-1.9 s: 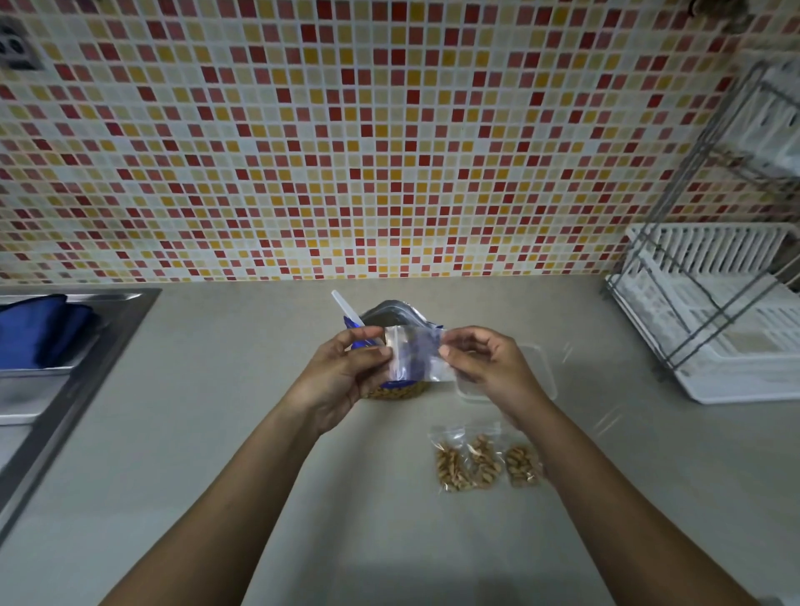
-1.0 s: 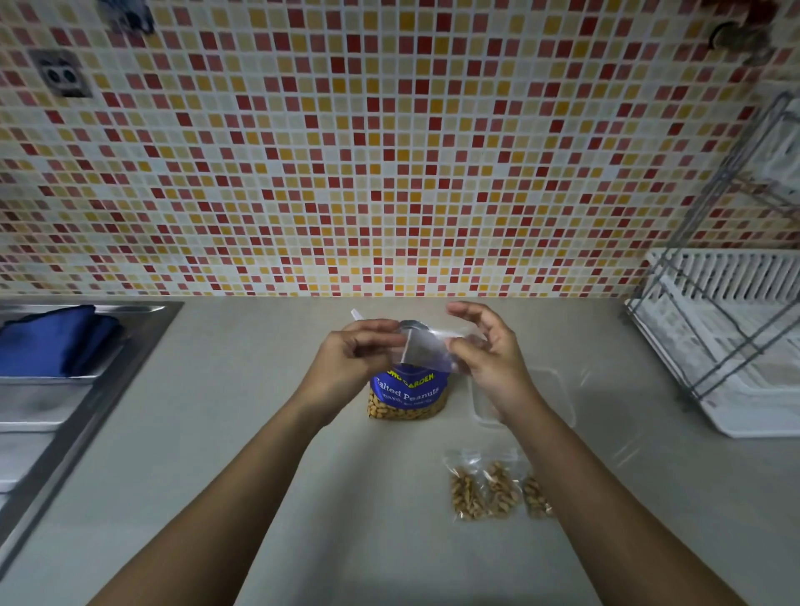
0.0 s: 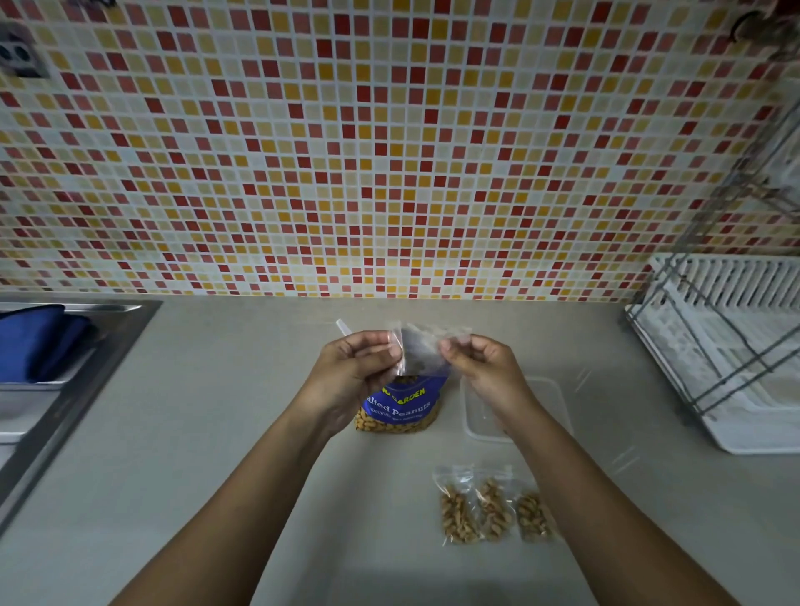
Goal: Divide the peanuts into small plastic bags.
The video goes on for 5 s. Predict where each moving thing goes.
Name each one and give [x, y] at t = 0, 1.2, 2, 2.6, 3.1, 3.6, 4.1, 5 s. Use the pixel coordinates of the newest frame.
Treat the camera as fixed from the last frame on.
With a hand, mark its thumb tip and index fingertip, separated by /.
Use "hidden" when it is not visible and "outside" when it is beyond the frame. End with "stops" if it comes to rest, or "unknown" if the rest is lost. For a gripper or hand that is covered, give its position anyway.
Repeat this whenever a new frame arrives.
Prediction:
white plastic spoon: [345, 329] [345, 329] [345, 329] [345, 329] [377, 345] [382, 350] [379, 345] [349, 311]
small clear zip bag: [425, 351] [416, 355] [415, 357] [442, 343] [436, 364] [443, 361] [455, 343] [420, 349]
left hand: [398, 351]/[401, 340] [378, 341]/[385, 343] [395, 347]/[377, 326] [351, 310]/[326, 307] [368, 329]/[367, 337] [364, 334]/[370, 345] [350, 334]/[360, 341] [318, 293]/[324, 300]
right hand: [440, 343]/[438, 347] [447, 352]/[443, 354] [393, 387]/[408, 321] [415, 355]/[432, 314] [412, 376]/[423, 353] [421, 367]/[426, 347] [433, 358]/[448, 321] [392, 366]/[407, 330]

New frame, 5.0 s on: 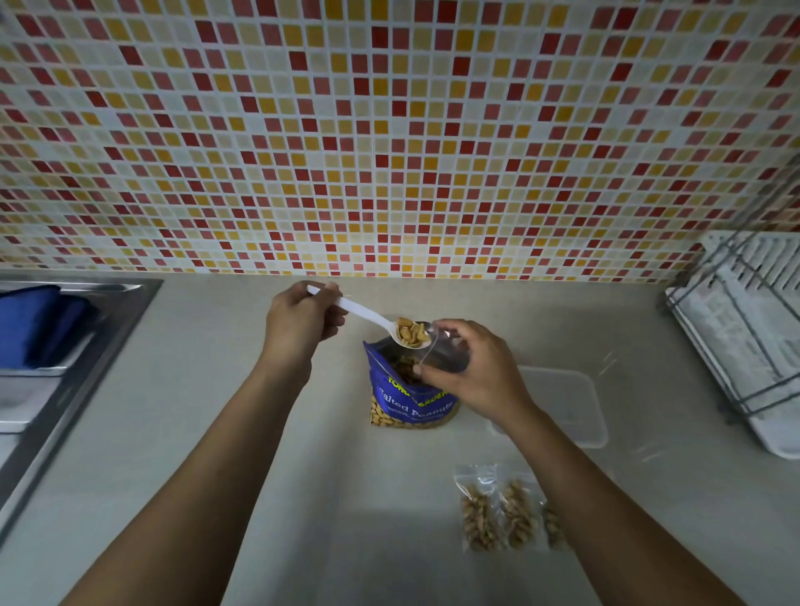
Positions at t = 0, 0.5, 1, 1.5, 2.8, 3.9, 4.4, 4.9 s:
white plastic spoon: [366, 314] [398, 280] [393, 325] [389, 354] [397, 303] [401, 357] stops
small clear zip bag: [445, 349] [440, 335] [475, 342] [476, 370] [445, 348] [443, 435] [429, 508] [439, 509]
left hand: [329, 284]/[335, 290] [382, 242]/[382, 252] [400, 332]/[397, 341] [381, 332]/[388, 344] [383, 275]/[383, 286] [442, 474]/[442, 465] [414, 523]/[415, 519] [427, 491]/[414, 471]
right hand: [414, 368]/[430, 326] [413, 343]/[433, 305] [446, 351]/[461, 320] [448, 371]/[458, 347] [413, 350]/[436, 310] [433, 421]/[460, 426] [436, 472]/[439, 469] [503, 467]/[502, 456]

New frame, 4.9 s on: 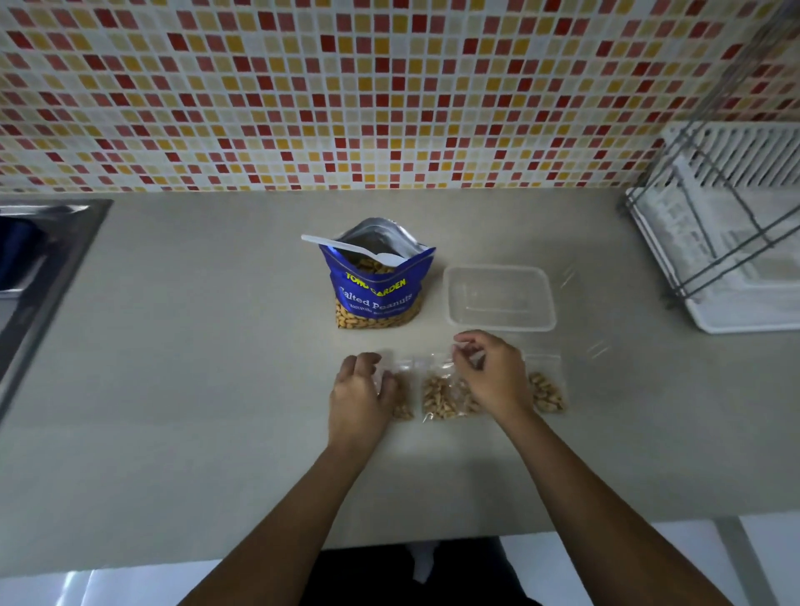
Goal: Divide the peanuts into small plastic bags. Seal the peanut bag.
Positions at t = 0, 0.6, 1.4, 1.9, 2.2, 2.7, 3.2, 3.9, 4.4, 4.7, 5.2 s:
blue Tong Garden peanut pouch: [378, 277] [378, 277] [378, 277] [377, 280] [375, 278] [373, 279] [371, 278] [378, 290] [381, 292] stops
white plastic spoon: [355, 249] [355, 249] [380, 252] [324, 235] [283, 292] [313, 306] [306, 332] stops
left hand: [386, 372]/[374, 357] [526, 406]/[518, 392] [349, 230]/[337, 217] [283, 230]/[286, 228] [276, 324]/[274, 313] [308, 351]/[311, 343] [330, 259]/[334, 211] [351, 261]/[360, 240] [411, 253]/[406, 253] [381, 263]/[379, 255] [408, 267]/[408, 258]
right hand: [456, 348]/[456, 339] [546, 373]/[555, 363] [432, 261]/[426, 232] [426, 256]/[418, 249] [427, 255]/[418, 245] [426, 259]/[419, 248] [413, 269]/[413, 247] [428, 265]/[426, 259] [429, 264]/[426, 259] [433, 266]/[429, 262] [438, 268]/[433, 264]

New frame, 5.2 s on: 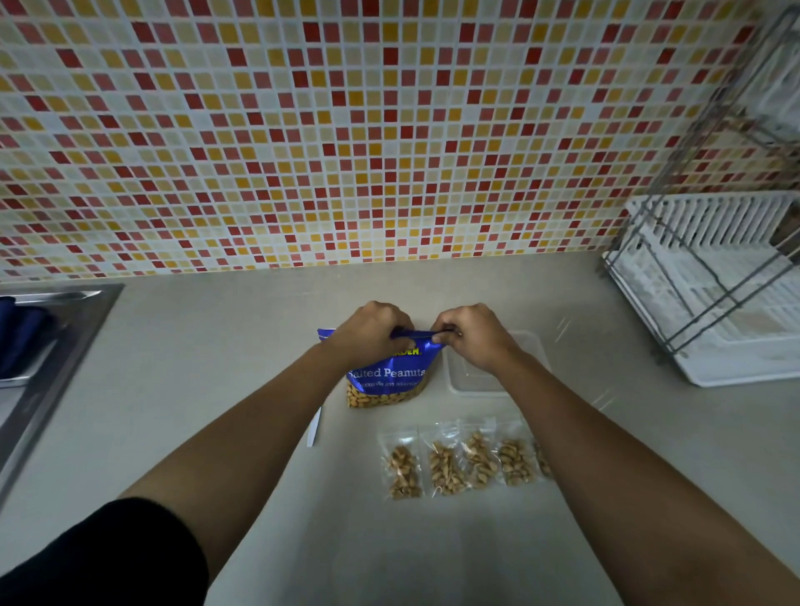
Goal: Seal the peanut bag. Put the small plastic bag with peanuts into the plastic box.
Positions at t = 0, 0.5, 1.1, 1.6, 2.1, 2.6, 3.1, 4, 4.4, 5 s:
small clear zip bag: [544, 461] [544, 461] [544, 461] [544, 461] [544, 461] [544, 461] [544, 461] [593, 453] [638, 468] [663, 448]
left hand: [409, 341]/[409, 331] [404, 329]/[399, 325] [334, 332]/[333, 323] [335, 334]/[339, 323] [366, 329]/[366, 327] [363, 314]/[366, 299] [527, 452]/[528, 442] [569, 432]/[545, 411] [607, 426]/[607, 421] [612, 406]/[612, 412]
right hand: [438, 339]/[433, 336] [436, 339]/[432, 335] [433, 337]/[431, 332] [432, 338]/[430, 331] [383, 332]/[385, 328] [423, 318]/[420, 301] [580, 421]/[575, 418] [585, 440]/[596, 438] [622, 421]/[625, 421] [626, 405]/[638, 410]

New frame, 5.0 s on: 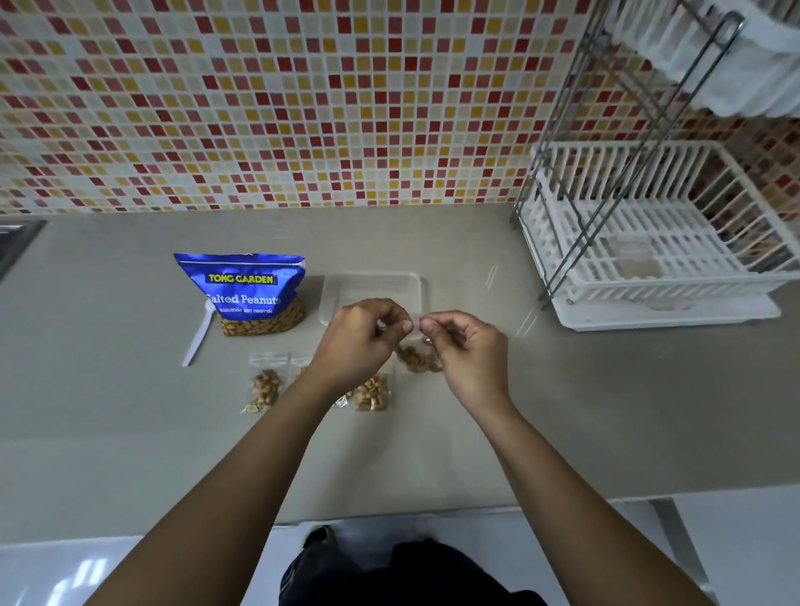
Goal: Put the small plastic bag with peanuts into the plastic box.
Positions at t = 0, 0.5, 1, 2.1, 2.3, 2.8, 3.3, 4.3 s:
small clear zip bag: [371, 390] [371, 390] [371, 390] [371, 377] [375, 346] [355, 303] [377, 287] [390, 381]
small clear zip bag: [419, 350] [430, 353] [429, 376] [405, 371] [398, 369] stops
left hand: [409, 321]/[409, 326] [405, 324]/[399, 331] [413, 392]/[409, 374] [368, 366]/[365, 351] [368, 333]/[369, 332] [372, 273]/[372, 278] [374, 264]/[369, 269] [395, 386]/[395, 372]
right hand: [422, 320]/[420, 321] [437, 322]/[435, 325] [434, 355]/[436, 354] [388, 360]/[388, 357] [395, 328]/[396, 324] [386, 273]/[384, 271] [403, 260]/[402, 260] [420, 397]/[418, 370]

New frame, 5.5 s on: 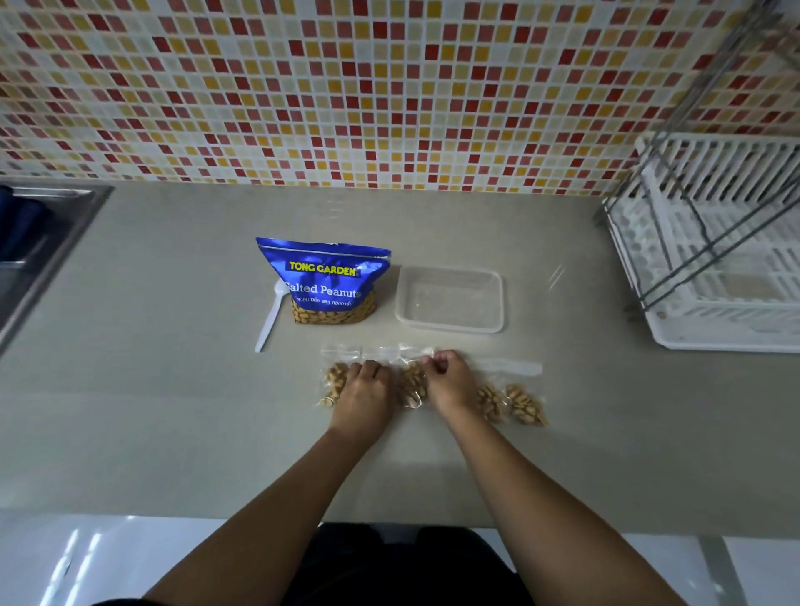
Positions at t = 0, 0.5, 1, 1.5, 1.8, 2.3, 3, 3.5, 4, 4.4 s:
small clear zip bag: [375, 356] [375, 356] [375, 356] [375, 356] [375, 356] [375, 356] [375, 356] [369, 385] [374, 364] [424, 329]
small clear zip bag: [414, 377] [443, 364] [459, 345] [484, 345] [487, 348] [472, 364] [453, 395] stops
left hand: [386, 388]/[384, 393] [424, 341]/[428, 338] [458, 303]/[459, 304] [462, 304]/[457, 311] [457, 311]/[450, 317] [461, 384]/[451, 360] [436, 396]/[439, 368] [353, 405]/[352, 387] [373, 351]/[372, 335] [420, 302]/[419, 296]
right hand: [425, 357]/[428, 361] [457, 337]/[454, 338] [471, 304]/[463, 304] [490, 301]/[487, 304] [493, 303]/[491, 307] [489, 337]/[483, 334] [484, 402]/[472, 375] [387, 377]/[387, 364] [396, 362]/[395, 353] [447, 310]/[464, 291]

